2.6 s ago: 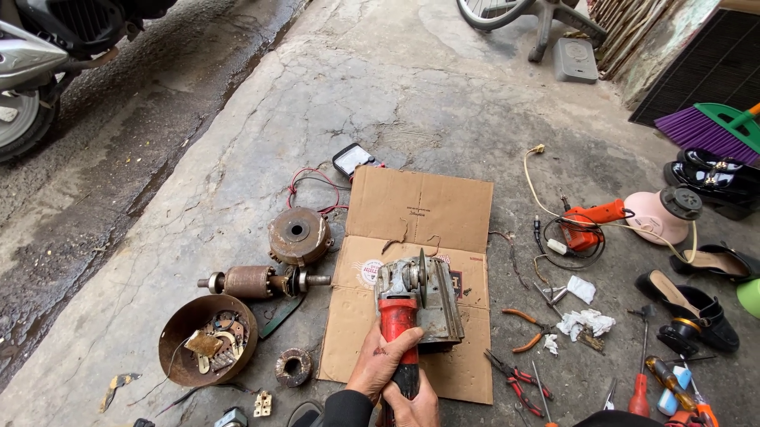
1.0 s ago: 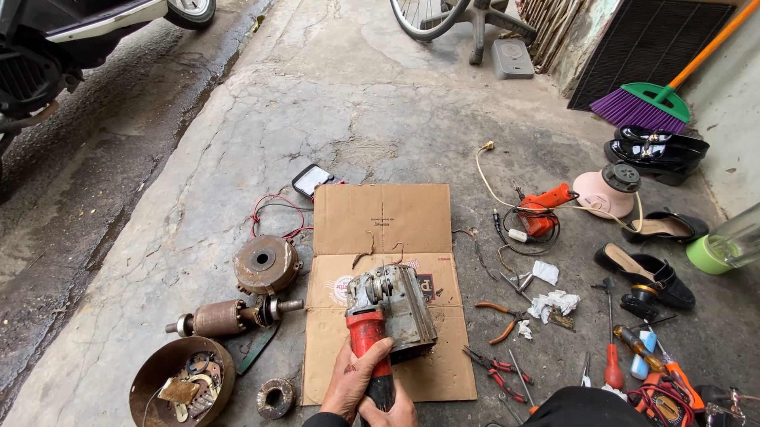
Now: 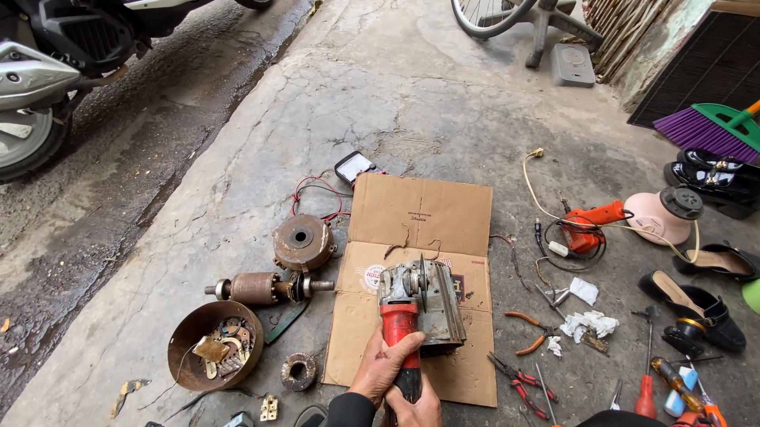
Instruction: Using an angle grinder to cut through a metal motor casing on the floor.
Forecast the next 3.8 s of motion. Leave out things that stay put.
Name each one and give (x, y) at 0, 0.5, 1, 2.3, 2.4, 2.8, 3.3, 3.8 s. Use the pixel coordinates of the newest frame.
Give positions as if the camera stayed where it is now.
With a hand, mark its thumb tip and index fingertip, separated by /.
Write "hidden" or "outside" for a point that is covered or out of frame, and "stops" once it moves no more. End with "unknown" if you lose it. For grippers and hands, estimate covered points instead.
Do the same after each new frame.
right hand: (387, 385)/(399, 366) (386, 384)/(398, 366) (387, 385)/(397, 367) (390, 388)/(399, 381) stops

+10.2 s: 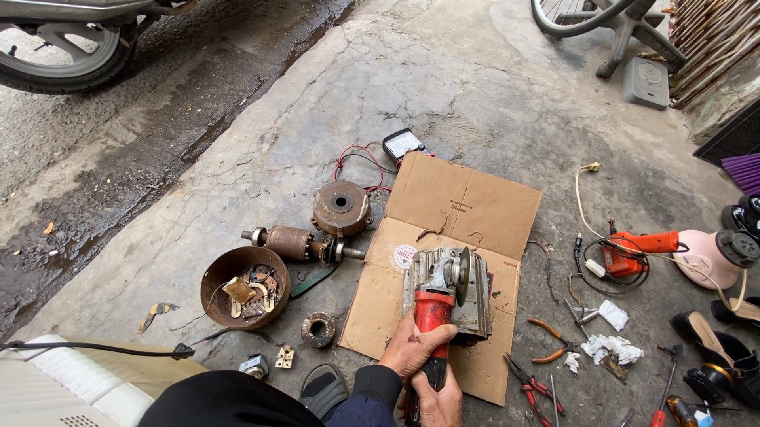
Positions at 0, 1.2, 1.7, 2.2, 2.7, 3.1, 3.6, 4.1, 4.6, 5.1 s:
red angle grinder: (433, 311) (433, 312) (433, 314) (433, 314) (433, 314) (433, 314) (434, 313) (435, 312) (434, 312) (415, 311)
left hand: (454, 328)/(441, 317) (453, 328)/(441, 315) (453, 329)/(441, 317) (454, 330)/(441, 320) (454, 330)/(441, 319) (454, 330)/(441, 319) (454, 329)/(440, 319) (455, 329)/(441, 317) (454, 328)/(441, 317) (438, 324)/(426, 317)
right hand: (412, 368)/(420, 358) (414, 369)/(421, 360) (413, 370)/(421, 360) (413, 370)/(422, 359) (413, 371)/(421, 364) (414, 372)/(421, 364) (413, 370)/(423, 357) (413, 367)/(426, 355) (411, 367)/(424, 357) (391, 371)/(410, 357)

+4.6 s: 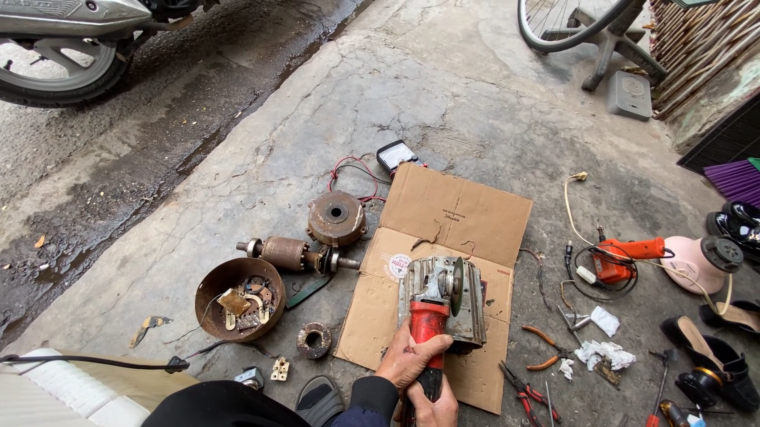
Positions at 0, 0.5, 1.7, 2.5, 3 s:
red angle grinder: (429, 321) (410, 321) (416, 328) (466, 331) (505, 346)
left hand: (448, 337)/(435, 326) (433, 334)/(421, 326) (440, 344)/(424, 337) (415, 308)/(428, 313) (427, 342)/(408, 302)
right hand: (407, 378)/(420, 367) (387, 382)/(405, 368) (396, 391)/(408, 388) (443, 384)/(444, 383) (480, 394)/(480, 394)

